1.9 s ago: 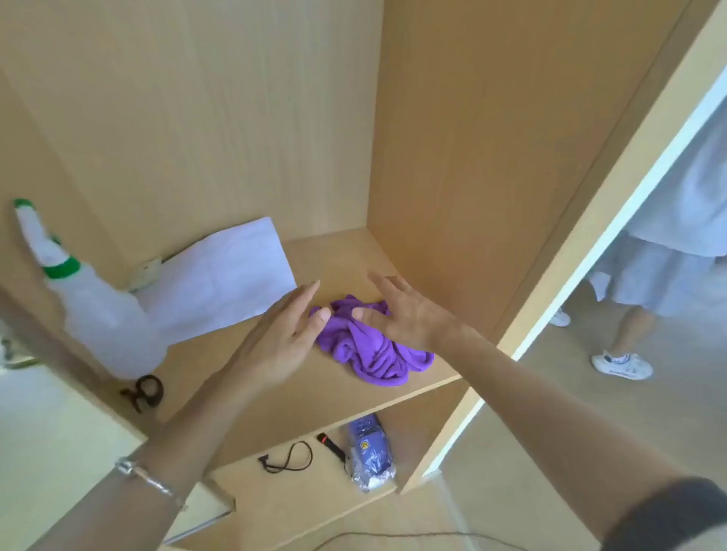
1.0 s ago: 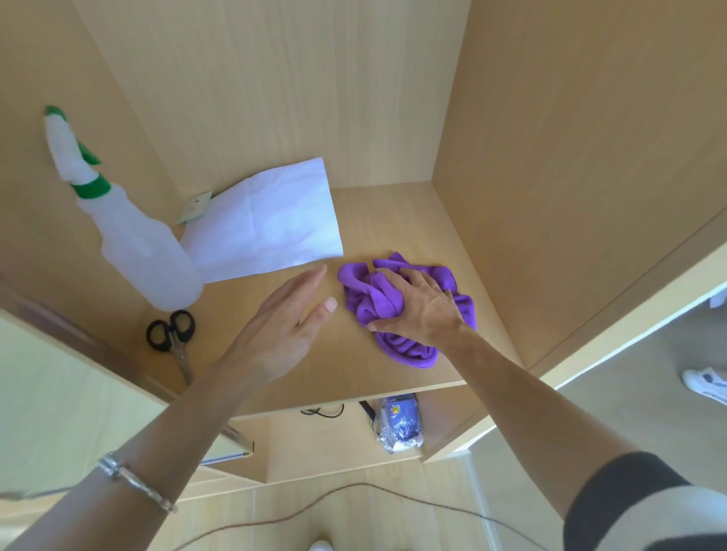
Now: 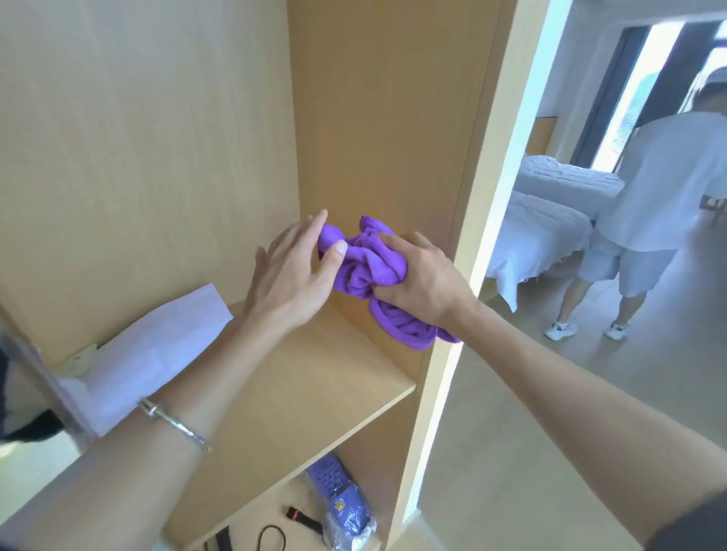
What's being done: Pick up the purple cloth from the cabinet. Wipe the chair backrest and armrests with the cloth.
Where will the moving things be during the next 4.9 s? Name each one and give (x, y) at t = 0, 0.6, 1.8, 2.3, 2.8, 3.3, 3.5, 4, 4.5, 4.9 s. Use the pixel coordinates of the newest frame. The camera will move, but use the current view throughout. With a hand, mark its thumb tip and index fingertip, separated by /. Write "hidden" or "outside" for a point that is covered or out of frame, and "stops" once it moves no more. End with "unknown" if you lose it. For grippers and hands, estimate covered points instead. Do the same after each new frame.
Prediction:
purple cloth: (381, 278) outside hidden outside outside outside outside outside outside outside
left hand: (338, 237)/(324, 205) outside outside outside outside outside outside outside outside outside
right hand: (372, 286)/(364, 245) outside unknown

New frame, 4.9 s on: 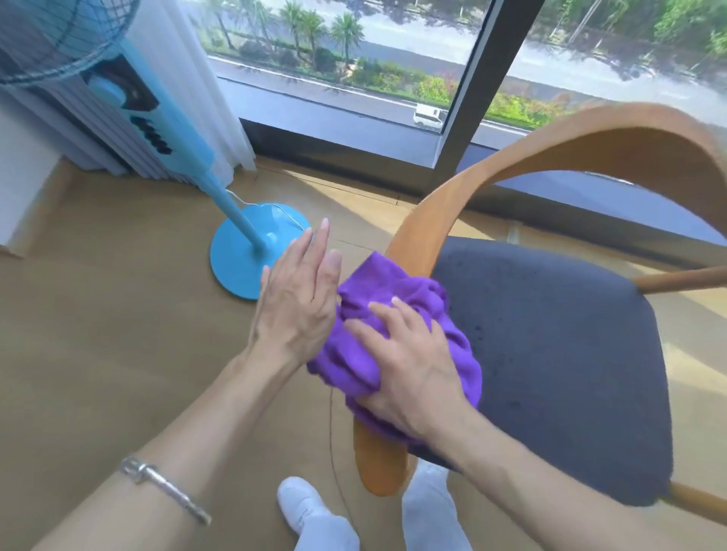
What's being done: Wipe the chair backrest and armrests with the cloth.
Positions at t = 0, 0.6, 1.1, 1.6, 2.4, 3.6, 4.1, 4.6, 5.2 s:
purple cloth: (392, 341) (406, 238) (390, 365) (436, 208) (476, 172) (561, 128) (655, 114) outside (695, 123)
left hand: (331, 251)/(323, 218) (363, 262)/(352, 221) (361, 265)/(355, 217) (414, 202)/(392, 164) (429, 173)/(403, 142) (492, 168)/(463, 141) (605, 126)/(581, 93) (663, 125)/(651, 89) (688, 98)/(658, 93)
right hand: (353, 397)/(353, 327) (365, 256)/(375, 203) (353, 417)/(348, 356) (398, 208)/(405, 174) (431, 172)/(448, 145) (527, 120)/(543, 90) (638, 103)/(666, 69) outside (682, 93)/(708, 84)

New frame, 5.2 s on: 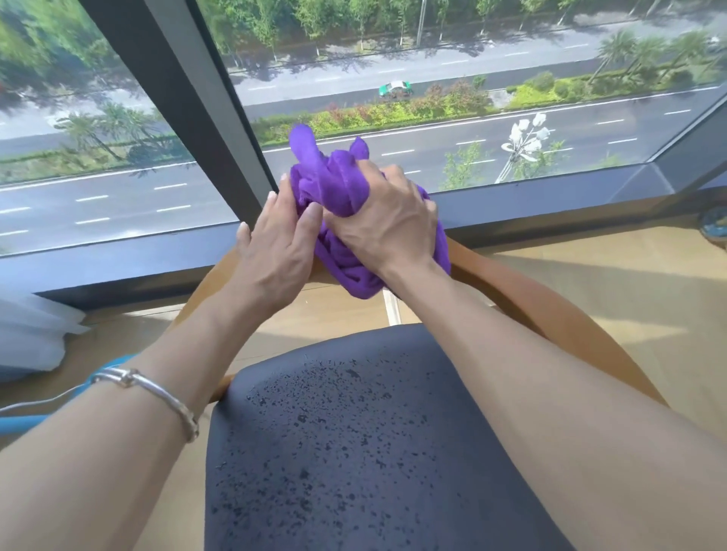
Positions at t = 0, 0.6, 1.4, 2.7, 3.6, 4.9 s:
purple cloth: (358, 212) (458, 256) (491, 282) (563, 356) (609, 397) (656, 459)
left hand: (313, 207)/(314, 190) (398, 221)/(385, 190) (447, 243)/(432, 219) (564, 416)/(504, 343) (651, 539)/(566, 427) outside/(607, 468)
right hand: (312, 200)/(353, 165) (437, 241)/(468, 230) (460, 273)/(491, 248) (527, 390)/(523, 325) (557, 421)/(555, 367) (590, 466)/(603, 407)

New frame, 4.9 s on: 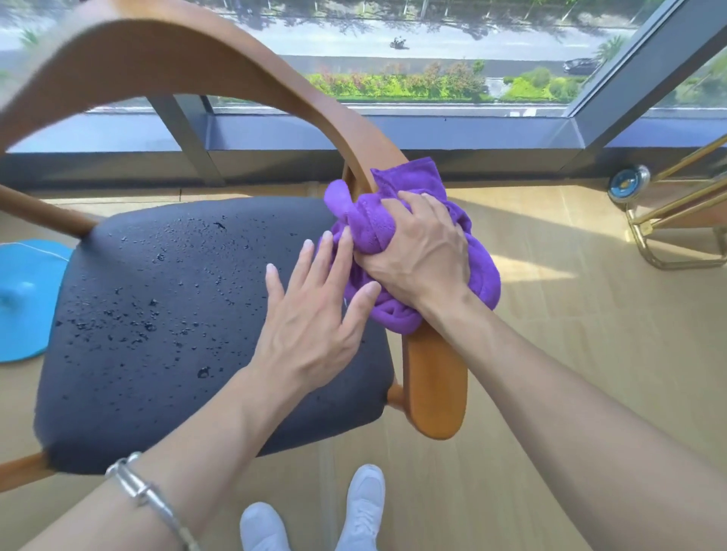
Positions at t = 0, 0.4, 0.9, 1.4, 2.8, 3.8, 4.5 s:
purple cloth: (409, 244) (383, 171) (337, 120) (335, 122) (201, 41) (129, 67) outside
left hand: (370, 284)/(346, 223) (359, 185)/(328, 152) (314, 119)/(290, 107) (248, 123)/(243, 101) (29, 98)/outside outside outside
right hand: (347, 237)/(381, 208) (328, 158)/(353, 134) (294, 108)/(309, 86) (291, 131)/(304, 72) (181, 55)/(138, 23) (111, 107)/(57, 57) outside

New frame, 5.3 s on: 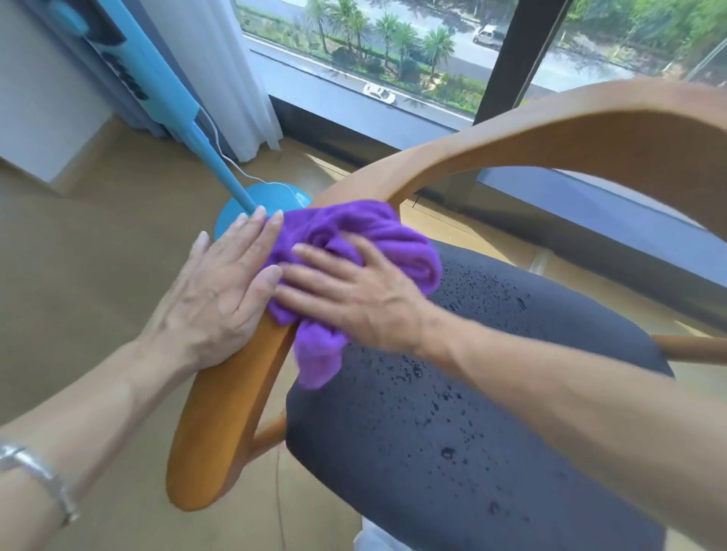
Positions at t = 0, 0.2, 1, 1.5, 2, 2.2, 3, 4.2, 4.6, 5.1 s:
purple cloth: (350, 273) (435, 192) (519, 161) (615, 146) outside (665, 180) outside outside outside outside
left hand: (274, 266)/(273, 209) (319, 255)/(313, 192) (377, 209)/(370, 147) (487, 185)/(474, 121) (572, 187)/(571, 120) (561, 183)/(557, 114) outside outside/(682, 455) outside outside
right hand: (319, 300)/(285, 279) (412, 219)/(378, 171) (474, 183)/(450, 142) (566, 164)/(549, 119) (712, 259)/(692, 213) (632, 198)/(606, 168) outside/(724, 315) outside outside outside

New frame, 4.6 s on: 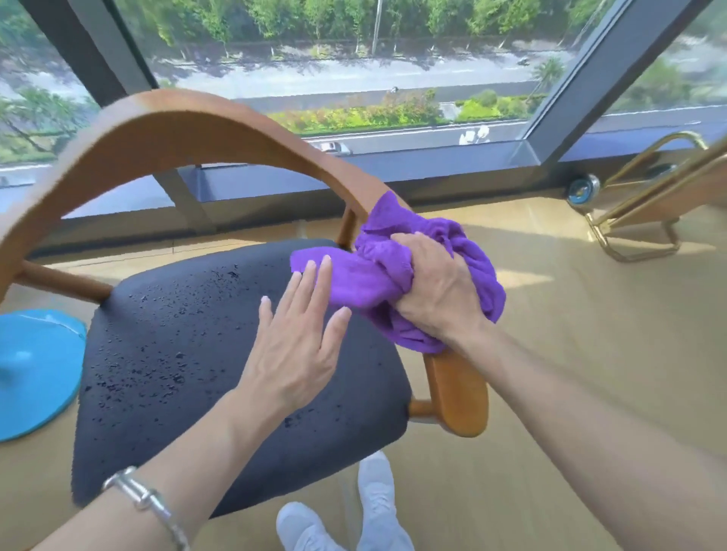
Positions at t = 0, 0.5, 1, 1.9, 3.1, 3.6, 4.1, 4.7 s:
purple cloth: (411, 273) (488, 357) (464, 359) (364, 179) (92, 151) outside outside outside
left hand: (342, 311)/(326, 255) (458, 329)/(470, 284) (427, 319)/(421, 275) (335, 162)/(327, 144) (29, 210)/outside outside outside outside
right hand: (391, 287)/(392, 246) (421, 377)/(473, 294) (424, 351)/(453, 308) (336, 164)/(335, 132) (18, 150)/(46, 142) outside outside outside

